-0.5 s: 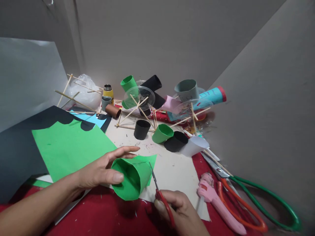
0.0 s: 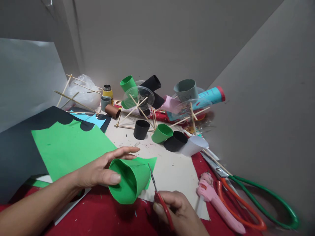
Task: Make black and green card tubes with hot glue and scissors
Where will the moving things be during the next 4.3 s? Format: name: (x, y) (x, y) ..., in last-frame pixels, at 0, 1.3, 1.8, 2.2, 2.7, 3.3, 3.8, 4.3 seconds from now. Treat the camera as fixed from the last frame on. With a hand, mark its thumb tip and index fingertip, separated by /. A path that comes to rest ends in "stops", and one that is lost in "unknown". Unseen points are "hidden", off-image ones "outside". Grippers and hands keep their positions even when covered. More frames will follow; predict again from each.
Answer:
green card tube with base: (129, 180) (133, 168) (133, 171) (132, 168) (131, 167) (130, 171) (129, 176) (132, 170)
left hand: (119, 180)/(138, 151) (121, 163)/(135, 152) (121, 165)/(133, 149) (120, 160)/(134, 150) (119, 158)/(133, 147) (121, 162)/(135, 148) (120, 168)/(136, 149) (122, 163)/(130, 147)
right hand: (149, 202)/(166, 220) (155, 195)/(164, 214) (154, 196)/(166, 215) (155, 195)/(169, 213) (153, 196)/(169, 215) (152, 197)/(170, 216) (151, 202)/(170, 220) (152, 194)/(168, 213)

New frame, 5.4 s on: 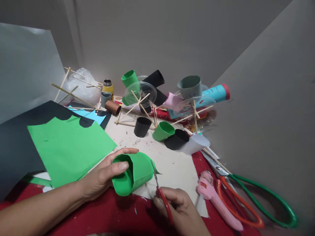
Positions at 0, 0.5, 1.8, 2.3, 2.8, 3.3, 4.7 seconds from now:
left hand: (127, 163)/(138, 152) (122, 161)/(136, 147) (117, 163)/(135, 143) (119, 160)/(134, 141) (124, 167)/(136, 148) (126, 168)/(140, 150) (125, 172)/(141, 153)

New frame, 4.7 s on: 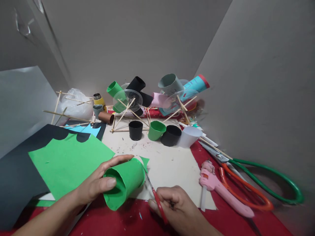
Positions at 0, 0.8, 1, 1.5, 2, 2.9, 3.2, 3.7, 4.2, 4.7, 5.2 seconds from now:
green card tube with base: (124, 182) (125, 177) (125, 177) (125, 181) (126, 177) (124, 180) (124, 181) (124, 181) (122, 185) (122, 186) (121, 189)
left hand: (114, 179)/(133, 158) (113, 178)/(132, 157) (113, 176)/(132, 157) (111, 177)/(131, 161) (108, 174)/(127, 151) (113, 173)/(131, 159) (111, 174)/(131, 159) (113, 174)/(131, 159) (111, 178)/(132, 161) (112, 176)/(133, 161) (113, 178)/(133, 165)

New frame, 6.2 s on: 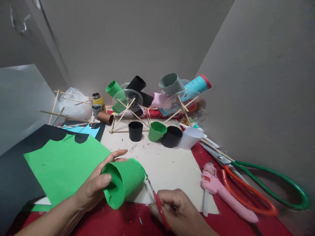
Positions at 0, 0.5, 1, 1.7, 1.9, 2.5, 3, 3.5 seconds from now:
green card tube with base: (124, 182) (123, 183) (125, 191) (122, 190) (121, 191) (125, 181) (120, 181) (123, 185)
left hand: (107, 176)/(124, 152) (107, 176)/(126, 152) (108, 189)/(128, 155) (105, 186)/(127, 154) (106, 188)/(127, 155) (114, 177)/(127, 156) (111, 176)/(129, 158) (114, 180)/(131, 162)
right hand: (146, 206)/(169, 218) (146, 206)/(170, 219) (147, 210)/(168, 222) (147, 210)/(170, 223) (149, 215)/(169, 222) (151, 199)/(170, 214) (150, 209)/(168, 219) (150, 208)/(169, 219)

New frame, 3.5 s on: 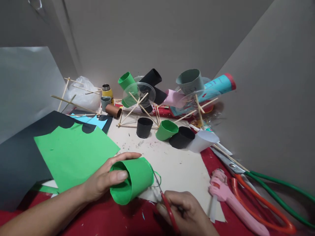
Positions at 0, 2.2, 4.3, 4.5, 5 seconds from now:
green card tube with base: (131, 180) (127, 187) (126, 189) (126, 189) (133, 175)
small red-handled scissors: (162, 195) hidden hidden (176, 209) (184, 202)
left hand: (124, 173)/(140, 157) (129, 183)/(141, 162) outside outside (130, 190)/(132, 182)

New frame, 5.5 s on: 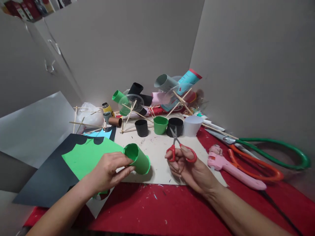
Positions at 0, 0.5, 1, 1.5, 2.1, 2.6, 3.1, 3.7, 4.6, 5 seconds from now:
green card tube with base: (138, 159) (151, 166) (158, 161) (152, 172) (143, 178) (132, 172) (131, 179) stops
small red-handled scissors: (178, 146) (176, 187) (178, 165) (170, 186) (160, 201) (163, 169) (157, 175) (156, 176) (158, 177) (159, 178)
left hand: (133, 168)/(134, 168) (154, 178)/(148, 182) (140, 169)/(144, 157) (142, 157)/(148, 160) (143, 159)/(150, 166) (131, 155)/(137, 155) (130, 160)/(133, 161) (130, 162)/(139, 161) (131, 161)/(138, 160) (132, 160)/(141, 161)
right hand: (180, 147)/(167, 157) (171, 209)/(156, 176) (167, 177)/(160, 163) (163, 205)/(152, 180) outside/(147, 203) (162, 180)/(170, 182) (158, 187)/(169, 187) (159, 188)/(169, 190) (159, 184)/(170, 192) (162, 188)/(175, 190)

